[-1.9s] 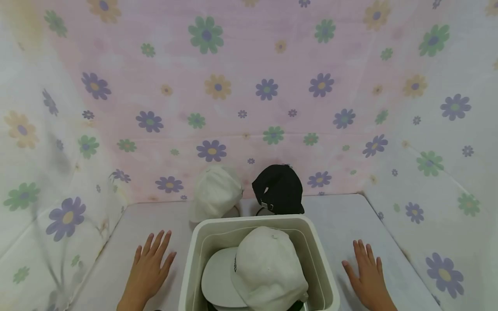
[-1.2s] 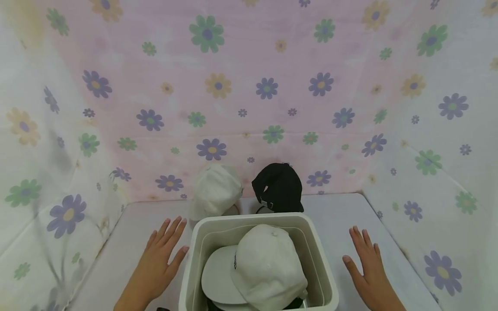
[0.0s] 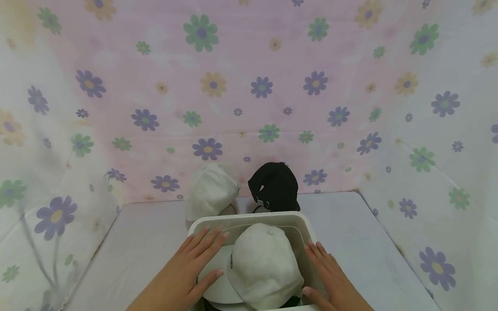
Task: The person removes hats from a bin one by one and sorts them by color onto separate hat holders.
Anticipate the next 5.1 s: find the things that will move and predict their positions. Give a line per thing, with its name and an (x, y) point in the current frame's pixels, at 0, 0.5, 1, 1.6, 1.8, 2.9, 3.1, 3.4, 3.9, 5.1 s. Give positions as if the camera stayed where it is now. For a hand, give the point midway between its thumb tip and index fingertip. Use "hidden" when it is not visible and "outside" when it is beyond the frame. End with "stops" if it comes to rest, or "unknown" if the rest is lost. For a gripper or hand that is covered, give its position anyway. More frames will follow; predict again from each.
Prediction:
white baseball cap: (259, 265) (259, 265) (259, 265) (267, 271) (268, 272) (265, 266) (265, 266) (265, 268) (265, 264) (258, 214)
left hand: (221, 251) (244, 228) (261, 232) (273, 237) (273, 238) (269, 229) (270, 232) (271, 236) (267, 229) (247, 173)

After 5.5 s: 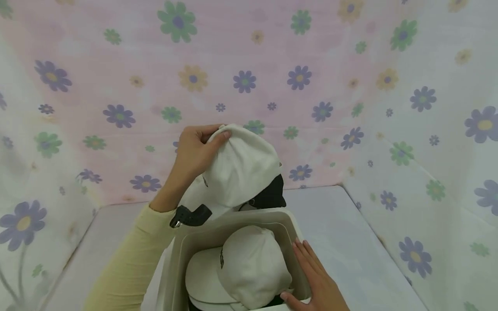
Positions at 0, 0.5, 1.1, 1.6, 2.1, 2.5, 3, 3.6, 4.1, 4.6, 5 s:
white baseball cap: (239, 170) (251, 151) (251, 170) (252, 174) (251, 174) (255, 171) (276, 169) (273, 170) (252, 142) (212, 152) (201, 172)
left hand: (227, 130) (244, 111) (255, 144) (258, 148) (256, 147) (258, 144) (274, 143) (271, 143) (248, 112) (206, 126) (193, 148)

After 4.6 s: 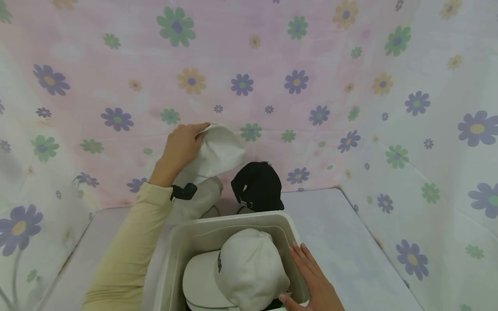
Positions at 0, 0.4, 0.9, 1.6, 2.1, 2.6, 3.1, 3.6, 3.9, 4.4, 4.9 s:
white baseball cap: (210, 155) (199, 175) (197, 185) (197, 186) (193, 188) (193, 188) (191, 189) (189, 190) (184, 194) (189, 188) (195, 193)
left hand: (204, 129) (191, 151) (186, 165) (186, 179) (163, 177) (143, 208) (150, 214) (150, 205) (143, 210) (151, 208) (162, 217)
right hand: (277, 268) (278, 267) (279, 268) (280, 265) (283, 267) (244, 203) (209, 167) (208, 166) (200, 171) (201, 165) (205, 178)

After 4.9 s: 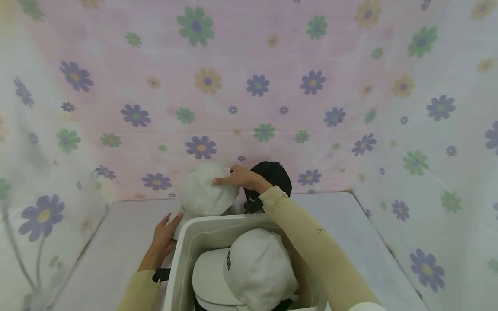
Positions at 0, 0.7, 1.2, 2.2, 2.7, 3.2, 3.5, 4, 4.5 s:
white baseball cap: (252, 270) (252, 270) (252, 270) (252, 270) (260, 277) (260, 277) (260, 276) (260, 275) (259, 267)
left hand: (174, 213) (173, 221) (163, 223) (260, 220) (281, 250) (279, 249) (276, 248) (266, 246) (265, 240)
right hand: (216, 177) (217, 187) (227, 213) (289, 275) (290, 273) stops

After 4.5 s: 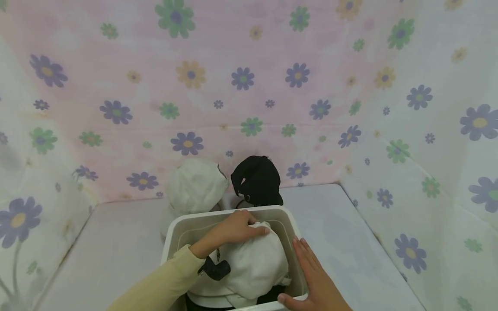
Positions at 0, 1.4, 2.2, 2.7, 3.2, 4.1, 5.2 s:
white baseball cap: (249, 261) (242, 223) (193, 172) (197, 186) (197, 187) (195, 185) (190, 188)
left hand: (253, 233) (240, 183) (194, 134) (201, 155) (201, 160) (171, 160) (145, 206)

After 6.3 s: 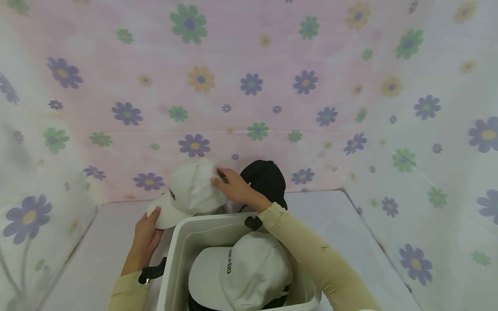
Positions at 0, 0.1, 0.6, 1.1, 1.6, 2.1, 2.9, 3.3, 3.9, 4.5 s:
white baseball cap: (192, 191) (192, 191) (192, 191) (192, 180) (194, 174) (192, 168) (193, 165) (196, 176) (195, 189) (194, 191)
left hand: (152, 204) (152, 204) (147, 202) (147, 188) (152, 182) (153, 174) (150, 173) (153, 185) (157, 201) (161, 204)
right hand: (210, 173) (212, 172) (213, 180) (216, 173) (215, 166) (215, 160) (216, 149) (212, 162) (205, 182) (212, 188)

